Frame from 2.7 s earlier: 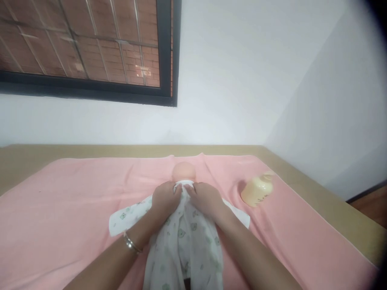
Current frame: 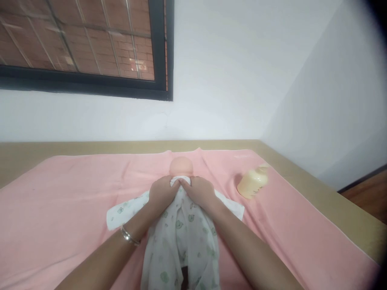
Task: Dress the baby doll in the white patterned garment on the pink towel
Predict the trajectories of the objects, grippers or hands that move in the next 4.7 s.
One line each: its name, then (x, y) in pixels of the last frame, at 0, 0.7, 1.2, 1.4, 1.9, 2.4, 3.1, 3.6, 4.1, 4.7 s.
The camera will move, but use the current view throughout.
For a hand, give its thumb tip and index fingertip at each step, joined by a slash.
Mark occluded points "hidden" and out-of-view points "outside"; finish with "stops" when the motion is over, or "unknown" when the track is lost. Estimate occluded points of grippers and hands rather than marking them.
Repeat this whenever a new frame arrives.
baby doll in white patterned garment: (181, 212) (181, 212) (181, 212) (181, 212) (180, 212) (181, 212) (181, 212) (177, 206) (186, 195) (186, 195)
left hand: (177, 180)/(174, 187) (177, 180)/(175, 188) (178, 180)/(175, 188) (178, 180)/(175, 187) (179, 180)/(176, 186) (178, 179)/(175, 187) (176, 180)/(174, 187) (175, 177)/(174, 182) (221, 163)/(226, 167) (242, 153)/(249, 161)
right hand: (181, 178)/(189, 187) (181, 178)/(188, 187) (181, 178)/(188, 187) (182, 178)/(189, 187) (183, 179)/(189, 186) (182, 179)/(189, 186) (183, 179)/(190, 186) (184, 177)/(189, 183) (268, 165)/(265, 148) (262, 171)/(257, 156)

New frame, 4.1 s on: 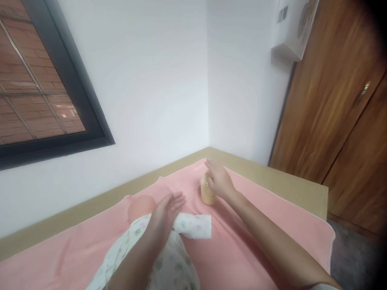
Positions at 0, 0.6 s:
left hand: (172, 195)/(180, 195) (191, 174)/(201, 177)

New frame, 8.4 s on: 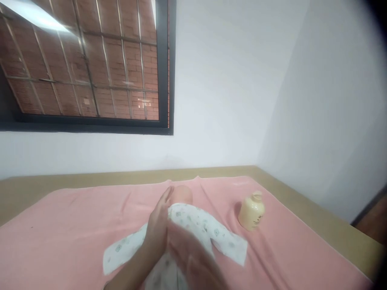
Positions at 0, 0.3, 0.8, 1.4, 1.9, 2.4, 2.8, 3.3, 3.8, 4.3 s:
left hand: (166, 202)/(168, 189) (168, 213)/(172, 212) (165, 214)/(171, 213) (167, 214)/(171, 214) (167, 214)/(171, 213) (167, 215)/(171, 214) (168, 214)/(172, 214) (167, 214)/(172, 213) (168, 215)/(172, 215) (168, 215)/(172, 217)
right hand: (186, 247)/(179, 223) (173, 232)/(167, 214) (171, 241)/(166, 218) (169, 242)/(176, 213) (166, 246)/(170, 216) (168, 240)/(167, 218) (166, 247)/(167, 219) (172, 243)/(169, 221) (176, 232)/(174, 214) (177, 240)/(176, 219)

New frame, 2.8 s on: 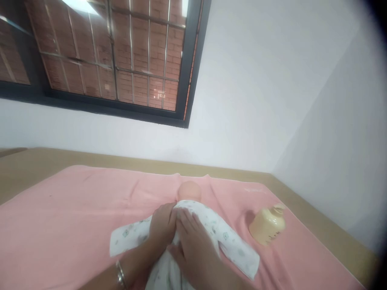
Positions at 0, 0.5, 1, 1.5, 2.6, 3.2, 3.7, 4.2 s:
baby doll in white patterned garment: (184, 238) (185, 240) (185, 240) (185, 240) (187, 240) (186, 241) (187, 212) (186, 211)
right hand: (172, 243)/(175, 214) (179, 241)/(177, 216) (184, 230)/(183, 210) (185, 238)/(184, 216) (186, 226)/(186, 205) (190, 217)/(193, 198) (195, 201)/(197, 209) (190, 203)/(194, 207)

